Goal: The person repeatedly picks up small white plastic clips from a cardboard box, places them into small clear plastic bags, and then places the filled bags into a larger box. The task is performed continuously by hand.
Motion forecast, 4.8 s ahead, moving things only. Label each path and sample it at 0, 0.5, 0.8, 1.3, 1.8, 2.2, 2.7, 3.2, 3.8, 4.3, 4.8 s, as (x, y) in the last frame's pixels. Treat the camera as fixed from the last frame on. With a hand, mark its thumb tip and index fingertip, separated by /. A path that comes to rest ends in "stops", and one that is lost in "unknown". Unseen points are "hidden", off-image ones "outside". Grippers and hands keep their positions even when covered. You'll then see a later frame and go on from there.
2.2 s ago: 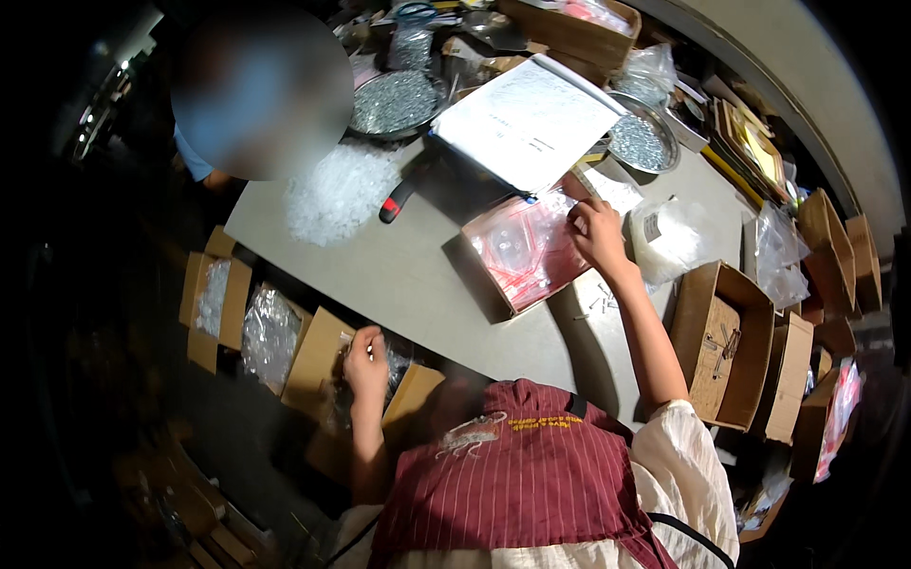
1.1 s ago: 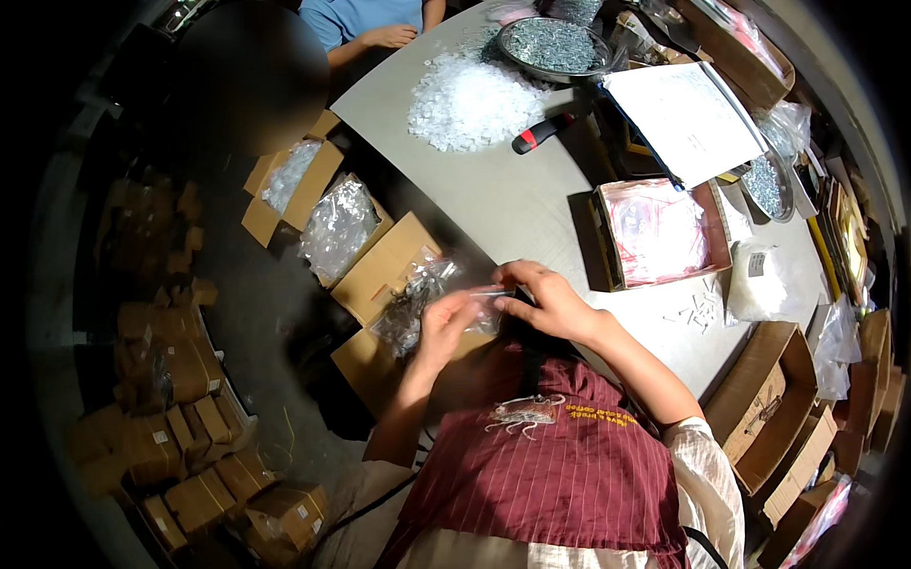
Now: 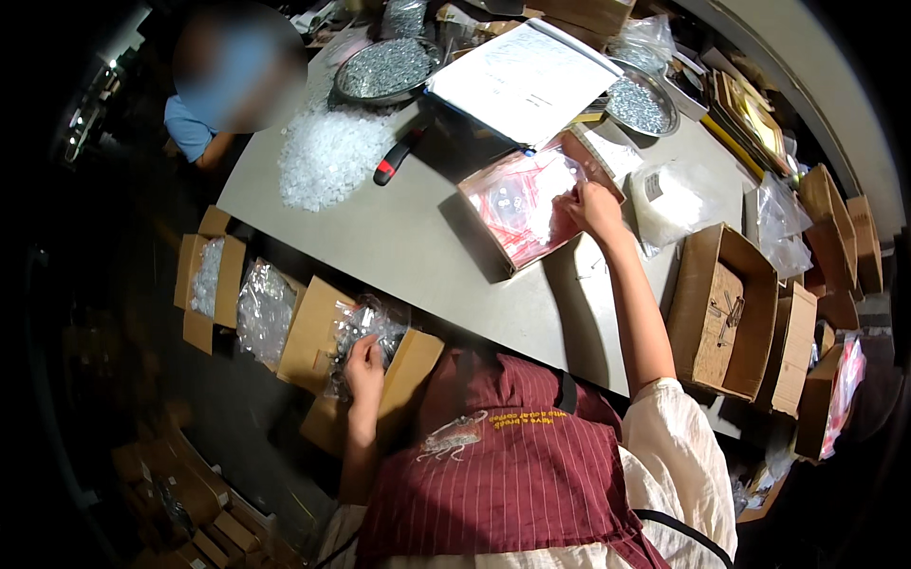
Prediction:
small clear zip bag: (567, 185) (554, 272) (557, 300) (553, 336) (570, 316) (608, 324) (642, 333) (665, 331) (662, 325) (654, 334) (628, 328)
bunch of white plastic clips: hidden hidden hidden (612, 260) (616, 273) (640, 317) hidden hidden hidden hidden hidden
left hand: (375, 346)/(374, 337) (527, 297)/(523, 259) (543, 289)/(546, 279) (533, 321)/(543, 317) (571, 313)/(564, 308) (608, 332)/(606, 321) (630, 336)/(640, 328) (661, 352)/(675, 320) (645, 336)/(655, 322) (643, 337)/(659, 319) (640, 338)/(643, 320)
right hand: (569, 203)/(577, 197) (605, 260)/(585, 252) (584, 302)/(575, 285) (615, 264)/(620, 267) (617, 283)/(624, 281) (644, 327)/(650, 318) (659, 350)/(664, 331) (676, 352)/(680, 341) (670, 364)/(668, 344) (674, 364)/(668, 345) (731, 306)/(734, 301)

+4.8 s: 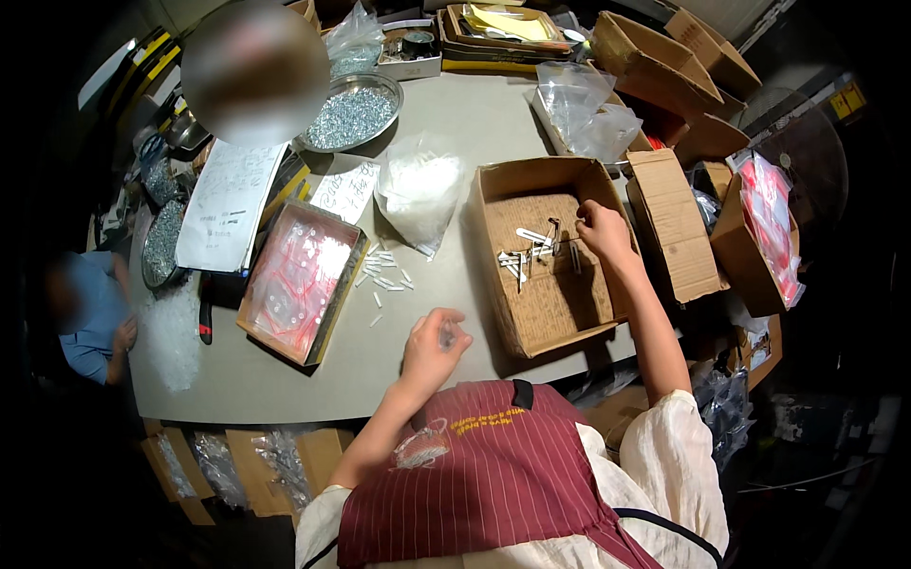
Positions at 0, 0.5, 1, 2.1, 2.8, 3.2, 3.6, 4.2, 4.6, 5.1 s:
small clear zip bag: (447, 337) (447, 344) (449, 349) (473, 340) (383, 352) (319, 397) (267, 433) hidden hidden hidden
small clear zip bag: hidden hidden hidden hidden hidden hidden hidden (302, 302) (343, 378) (379, 372)
bunch of white plastic clips: hidden hidden hidden hidden hidden hidden hidden hidden (392, 274) (431, 300)
bunch of metal screws: (578, 223) (540, 254) (571, 259) (472, 338) (385, 367) (329, 406) (278, 438) hidden hidden hidden
left hand: (467, 338)/(460, 319) (466, 346)/(461, 328) (468, 350)/(464, 334) (477, 351)/(479, 329) (365, 346)/(367, 339) (305, 391)/(306, 389) (248, 435)/(250, 431) (283, 410)/(253, 395) (338, 383)/(337, 366) (386, 378)/(375, 381)
right hand: (577, 225)/(580, 216) (544, 263)/(549, 252) (587, 270)/(586, 269) (497, 371)/(471, 357) (395, 341)/(397, 327) (326, 389)/(324, 379) (280, 333)/(285, 321) (318, 303)/(291, 298) (402, 283)/(390, 263) (433, 308)/(446, 296)

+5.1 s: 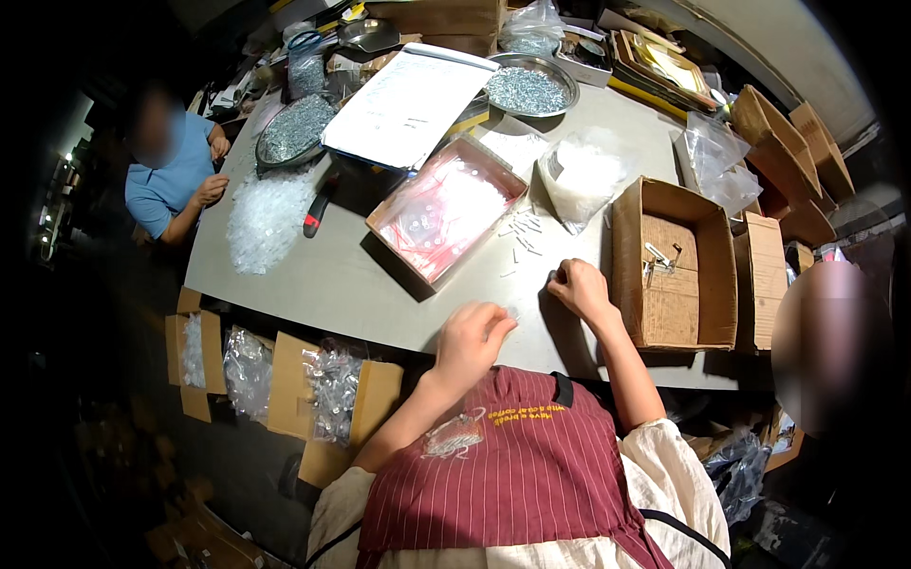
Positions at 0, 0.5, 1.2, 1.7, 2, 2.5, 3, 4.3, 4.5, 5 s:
small clear zip bag: (507, 316) (570, 325) (587, 320) (573, 312) (615, 298) (594, 301) (524, 307) hidden hidden hidden
small clear zip bag: hidden hidden hidden hidden hidden hidden hidden (452, 260) (462, 278) (475, 325)
bunch of white plastic clips: (552, 276) (577, 321) hidden hidden hidden hidden hidden hidden hidden hidden
bunch of metal screws: hidden hidden (644, 268) (659, 265) (625, 299) hidden hidden hidden hidden hidden
left hand: (511, 323)/(499, 323) (566, 330)/(572, 312) (589, 324)/(590, 310) (582, 313)/(578, 302) (608, 314)/(609, 296) (592, 310)/(595, 286) (516, 303)/(513, 297) (421, 284)/(414, 269) (437, 277)/(436, 272) (472, 322)/(472, 316)
right hand: (553, 284)/(566, 277) (594, 325)/(591, 308) (652, 287)/(643, 272) (670, 266)/(669, 263) (642, 304)/(640, 295) (621, 313)/(619, 296) (532, 310)/(534, 296) (472, 254)/(477, 253) (490, 285)/(491, 277) (537, 256)/(541, 253)

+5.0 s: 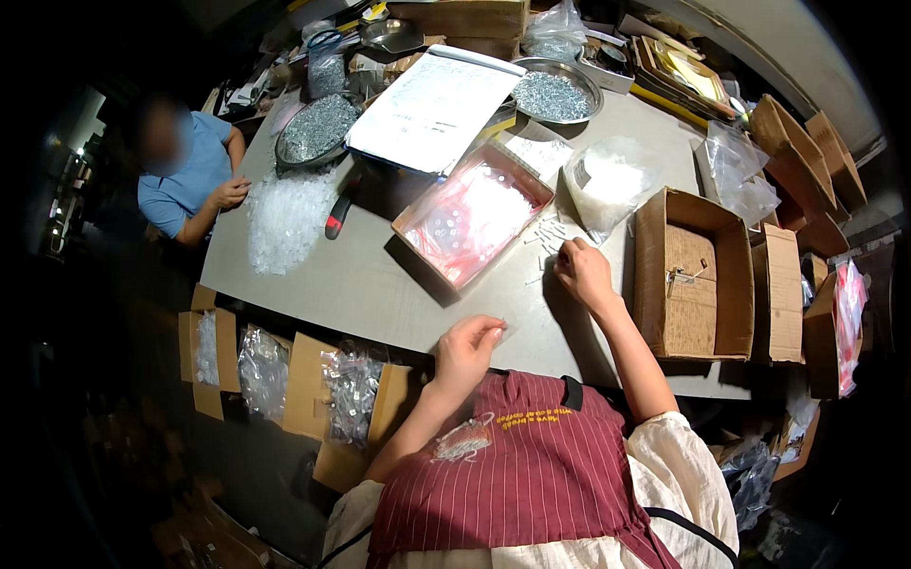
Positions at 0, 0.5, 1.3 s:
small clear zip bag: (501, 331) (533, 328) (613, 326)
bunch of white plastic clips: (559, 246) (560, 293) hidden
left hand: (498, 329)/(498, 323) (532, 333)/(520, 330) (613, 319)/(629, 298)
right hand: (562, 264)/(565, 260) (562, 300)/(566, 293) (630, 368)/(613, 334)

